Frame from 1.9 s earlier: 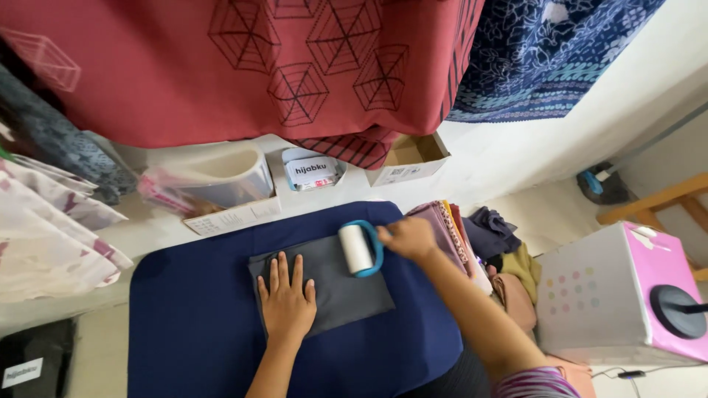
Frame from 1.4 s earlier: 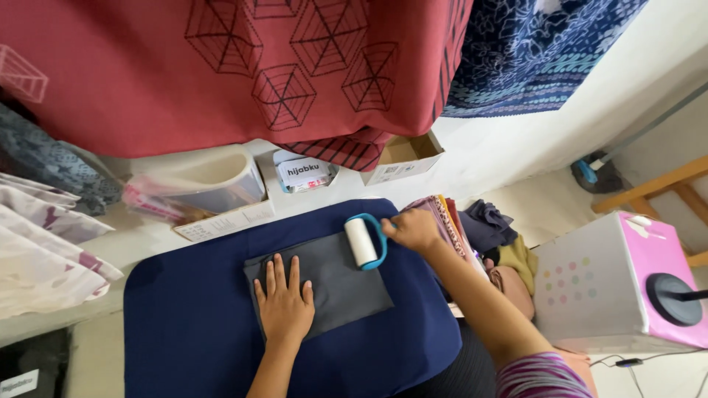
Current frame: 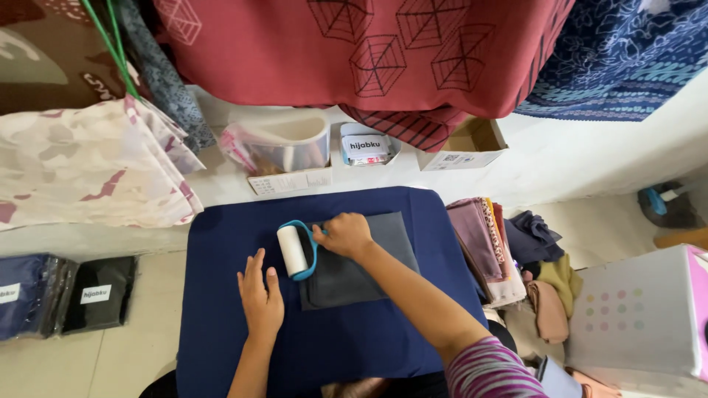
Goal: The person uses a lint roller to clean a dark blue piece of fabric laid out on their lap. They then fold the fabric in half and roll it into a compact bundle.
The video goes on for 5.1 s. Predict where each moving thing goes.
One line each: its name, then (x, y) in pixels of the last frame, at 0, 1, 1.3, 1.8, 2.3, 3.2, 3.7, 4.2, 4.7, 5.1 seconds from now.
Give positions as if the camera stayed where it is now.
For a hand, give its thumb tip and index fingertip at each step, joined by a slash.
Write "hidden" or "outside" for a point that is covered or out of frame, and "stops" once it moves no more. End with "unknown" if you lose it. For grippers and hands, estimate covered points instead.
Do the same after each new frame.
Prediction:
blue and white lint roller: (303, 248) (327, 288) (377, 230) (475, 151) (482, 157) stops
dark grey-blue folded fabric: (358, 263) (358, 263) (358, 263) (358, 263) (356, 259) (327, 262) (323, 265) (322, 268) (321, 267) (338, 277)
left hand: (270, 271)/(262, 251) (255, 271)/(253, 252) (274, 261)/(272, 242) (359, 262)/(355, 236) (355, 266)/(350, 239) (305, 213)/(325, 227) (305, 221)/(306, 209) (341, 230)/(334, 220) (332, 239)/(324, 225) (296, 243)/(281, 244)
right hand: (316, 226)/(332, 232) (338, 267)/(359, 275) (400, 219)/(407, 239) (489, 153)/(475, 173) (416, 266)/(425, 279) (309, 305)/(311, 293) (300, 314)/(307, 287) (319, 301)/(330, 267) (337, 292)/(350, 272) (375, 252)/(376, 251)

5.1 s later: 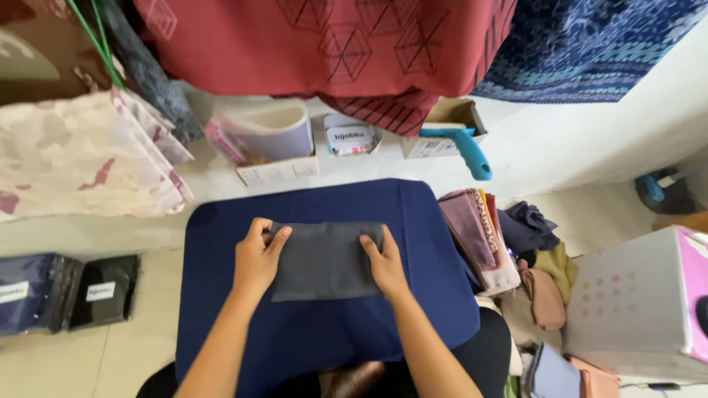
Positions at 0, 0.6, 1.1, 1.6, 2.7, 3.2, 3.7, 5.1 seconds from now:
blue and white lint roller: (460, 140) (460, 140) (460, 140) (460, 140) (424, 236) (337, 253) (397, 243) (405, 242)
dark grey-blue folded fabric: (326, 261) (335, 271) (336, 269) (334, 275) stops
left hand: (286, 229)/(272, 231) (314, 277)/(313, 260) (328, 271)/(323, 245) (339, 283)/(314, 251) (276, 274)/(265, 253) (307, 271)/(304, 248) stops
right hand: (363, 238)/(364, 237) (366, 257)/(361, 241) (349, 259)/(347, 237) (343, 271)/(367, 237) (458, 254)/(445, 232) (349, 231)/(367, 244) (413, 229)/(425, 236) (426, 238)/(435, 249)

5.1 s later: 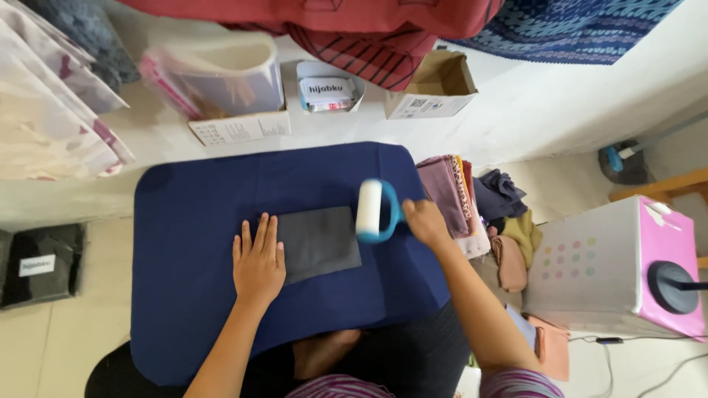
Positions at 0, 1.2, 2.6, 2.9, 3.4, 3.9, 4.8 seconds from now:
blue and white lint roller: (382, 211) (367, 174) (367, 174) (367, 174) (363, 174) (339, 185) (324, 211)
dark grey-blue folded fabric: (310, 244) (305, 198) (308, 234) stops
left hand: (279, 244)/(274, 217) (261, 227)/(260, 213) (273, 212)/(270, 199) (310, 237)/(304, 212) (312, 240)/(286, 210) (268, 229)/(260, 205) (278, 233)/(272, 208)
right hand: (403, 207)/(412, 218) (343, 211)/(345, 201) (337, 203)/(340, 190) (319, 234)/(316, 207) (353, 196)/(367, 179) (349, 181)/(352, 165) (325, 188)/(343, 202)

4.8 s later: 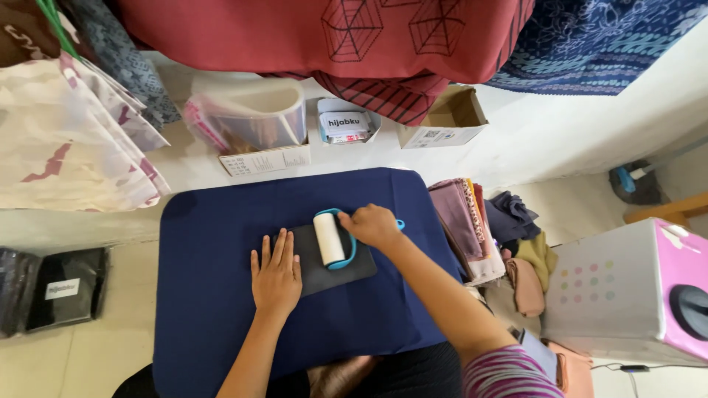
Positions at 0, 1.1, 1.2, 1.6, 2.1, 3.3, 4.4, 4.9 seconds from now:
blue and white lint roller: (341, 235) (375, 251) (378, 250) (321, 243) (389, 211) (307, 283) (397, 206) (397, 206)
dark grey-blue folded fabric: (321, 263) (321, 263) (321, 263) (321, 263) (321, 263) (321, 263) (330, 264) (343, 226)
left hand: (295, 257)/(290, 233) (298, 256)/(293, 232) (298, 257)/(292, 232) (296, 256)/(290, 233) (296, 257)/(289, 231) (188, 259)/(179, 244) (313, 246)/(298, 238) (309, 236)/(306, 224)
right hand: (341, 213)/(358, 226) (376, 232)/(396, 245) (377, 228)/(396, 240) (320, 220)/(339, 231) (391, 193)/(408, 210) (305, 260)/(324, 268) (339, 235)/(353, 217) (364, 229)/(368, 214)

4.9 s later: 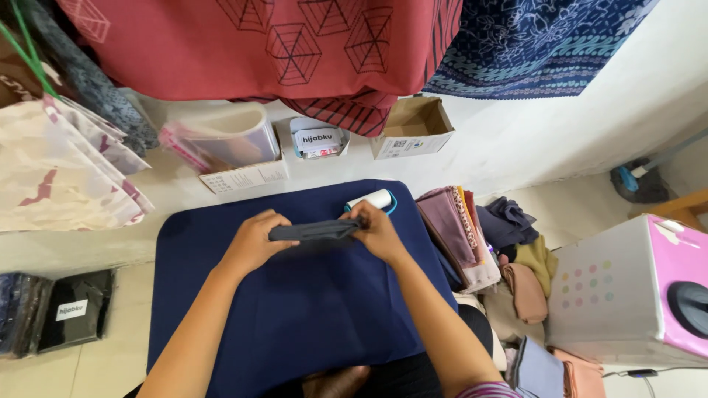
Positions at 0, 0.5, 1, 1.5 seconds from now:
dark grey-blue folded fabric: (315, 230) (315, 254) (310, 254) (310, 249)
left hand: (294, 245)/(290, 233) (291, 295)/(292, 283) (288, 290)/(289, 284) (285, 273)/(288, 277)
right hand: (348, 235)/(350, 220) (365, 271)/(351, 263) (353, 276)/(354, 271) (348, 273)/(348, 270)

